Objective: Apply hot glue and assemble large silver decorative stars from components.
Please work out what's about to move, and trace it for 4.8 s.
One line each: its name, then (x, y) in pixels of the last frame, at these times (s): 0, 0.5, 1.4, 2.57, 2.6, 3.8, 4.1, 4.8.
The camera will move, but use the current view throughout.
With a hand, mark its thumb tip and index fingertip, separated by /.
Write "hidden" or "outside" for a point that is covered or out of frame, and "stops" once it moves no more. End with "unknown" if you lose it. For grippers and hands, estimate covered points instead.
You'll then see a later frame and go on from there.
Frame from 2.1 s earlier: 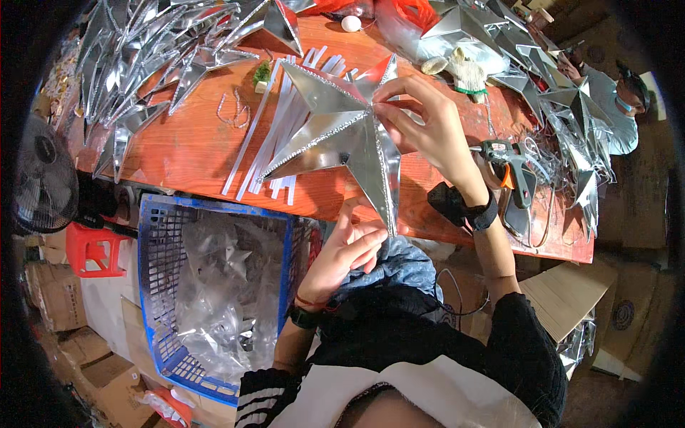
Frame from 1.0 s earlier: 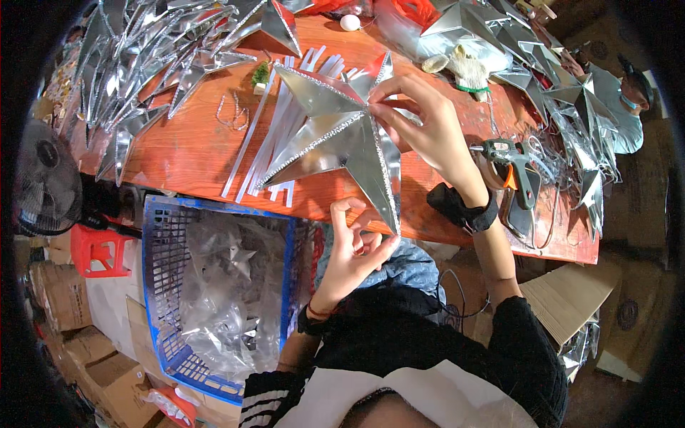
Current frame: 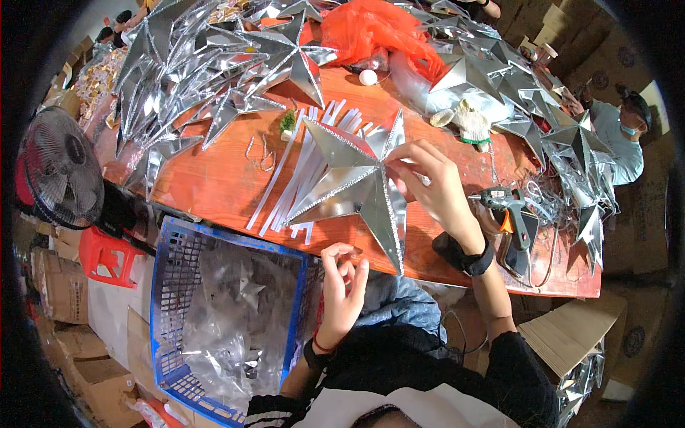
large silver star: (380, 165) (376, 171) (383, 170) (379, 170) (381, 171) (538, 302) (590, 387) hidden
left hand: (364, 262)/(349, 248) (349, 276)/(344, 260) (188, 268)/(179, 244) (336, 230)/(316, 187) (341, 227)/(322, 184) (470, 284)/(513, 253) (512, 333)/(567, 291) (400, 247)/(409, 216)
right hand: (399, 170)/(394, 161) (396, 176)/(387, 170) (403, 339)/(386, 333) (481, 297)/(475, 286) (484, 297)/(478, 288) (533, 343)/(572, 324) (567, 405)/(580, 411) (618, 328)/(608, 334)

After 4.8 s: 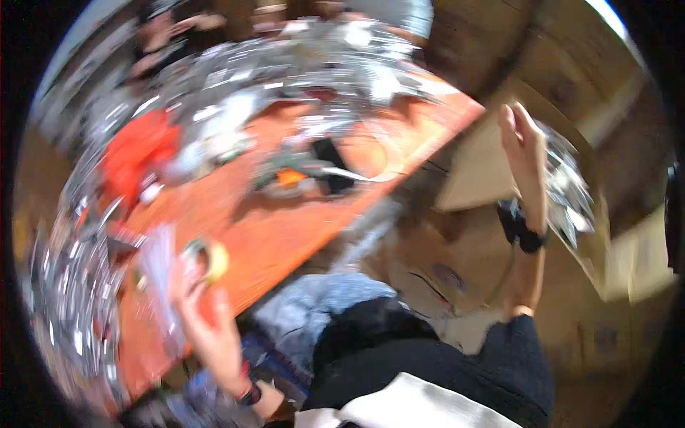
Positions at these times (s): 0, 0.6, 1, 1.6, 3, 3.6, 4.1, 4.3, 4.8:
large silver star: hidden hidden hidden (48, 319) (115, 195) (571, 185) hidden hidden hidden
large silver star: hidden hidden hidden hidden hidden (46, 280) (47, 284) (29, 273) (142, 173)
left hand: (217, 295)/(198, 275) (220, 378)/(189, 374) (214, 401)/(190, 399) (67, 356)/(55, 350) (146, 303)/(104, 302) (57, 300)/(48, 319) (60, 300)/(62, 320) (52, 291)/(48, 312) (199, 255)/(165, 240)
right hand: (502, 112)/(502, 127) (43, 252)/(35, 244) (50, 266)/(36, 242) (353, 18)/outside (177, 268)/(158, 199) (550, 161)/(548, 161) (391, 230)/(381, 203) (310, 101)/(281, 77) (247, 264)/(244, 161)

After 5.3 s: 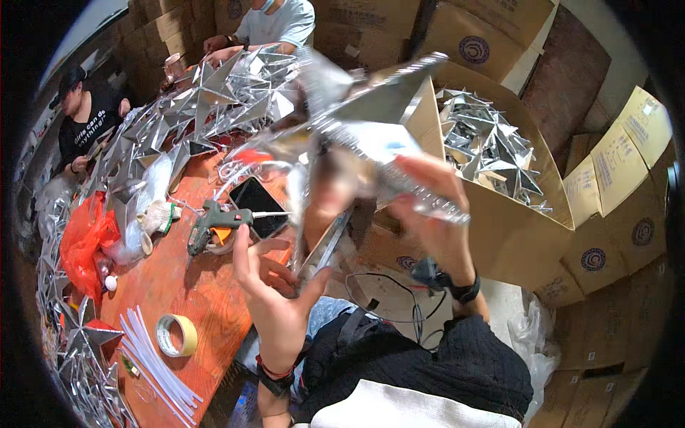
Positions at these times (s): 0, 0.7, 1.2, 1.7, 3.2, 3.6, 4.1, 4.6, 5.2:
large silver star: hidden hidden hidden hidden hidden hidden hidden (127, 324) (493, 45)
right hand: (396, 199)/(403, 156) (376, 125)/(364, 114) (267, 158)/(261, 157) (263, 201)/(248, 196) (352, 105)/(344, 102) (295, 136)/(290, 135) (290, 149)/(284, 150) (226, 321)/(181, 259) (471, 64)/(482, 66)

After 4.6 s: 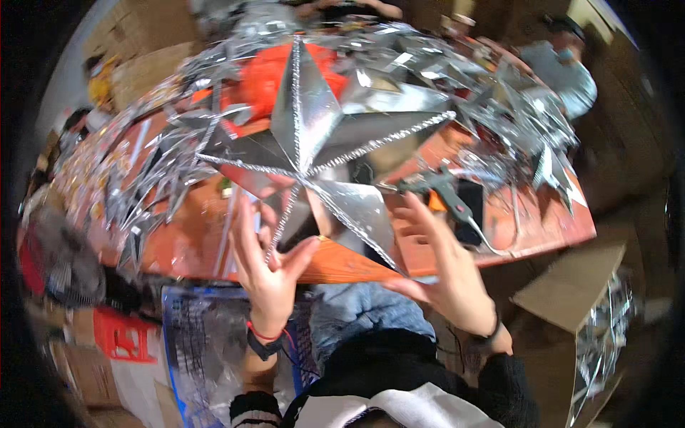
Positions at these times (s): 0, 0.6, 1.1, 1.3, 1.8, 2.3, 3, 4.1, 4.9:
large silver star: (110, 202) (110, 202) (110, 202) (110, 202) (108, 199) (121, 136) (645, 248) hidden hidden
large silver star: hidden hidden hidden (138, 193) (138, 193) hidden hidden (137, 193) (123, 202)
left hand: (312, 237)/(248, 195) (324, 212)/(312, 180) (149, 212)/(139, 205) (116, 208)/(96, 211) (117, 211)/(119, 228) (143, 214)/(130, 218) (328, 230)/(322, 201) (152, 196)/(145, 214) (139, 276)/(106, 267)
right hand: (396, 277)/(425, 202) (651, 281)/(653, 290) (569, 191)/(579, 167) (561, 204)/(566, 181) (554, 219)/(555, 196) (466, 233)/(459, 192) (624, 274)/(633, 278) (529, 197)/(525, 185) (458, 235)/(450, 206)

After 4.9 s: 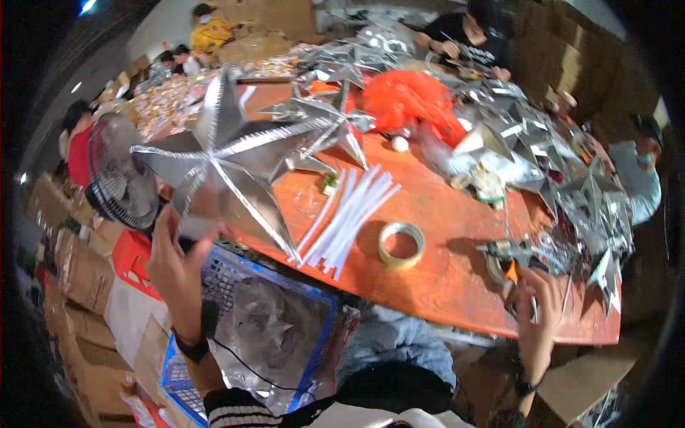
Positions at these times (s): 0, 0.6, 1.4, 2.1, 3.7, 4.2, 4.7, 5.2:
large silver star: (211, 156) (540, 303) hidden hidden hidden hidden hidden hidden
large silver star: (298, 106) hidden hidden (279, 126) hidden hidden hidden hidden
large silver star: (344, 118) (344, 118) (344, 118) (344, 118) (344, 118) (344, 118) (332, 116) (442, 162)
left hand: (206, 236)/(169, 212) (409, 337)/(423, 249) (309, 200)/(305, 158) (295, 130)/(295, 119) (325, 170)/(327, 134) (304, 174)/(275, 154) (322, 150)/(302, 133) (375, 206)/(366, 154)
right hand: (520, 300)/(524, 273) (546, 362)/(569, 341) (603, 334)/(605, 323) (563, 308)/(562, 292) (604, 368)/(614, 368) (569, 303)/(567, 297) (564, 307)/(562, 301) (547, 305)/(569, 274)

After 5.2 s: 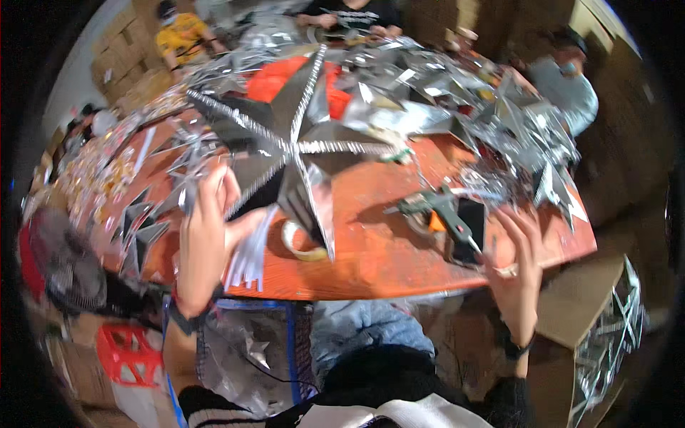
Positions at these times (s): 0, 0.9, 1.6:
large silver star: (292, 149) (613, 359) hidden
left hand: (257, 213)/(227, 169) (227, 214)/(221, 195) (224, 195)/(198, 189)
right hand: (486, 252)/(500, 213) (587, 324)/(599, 330) (533, 251)/(534, 243)

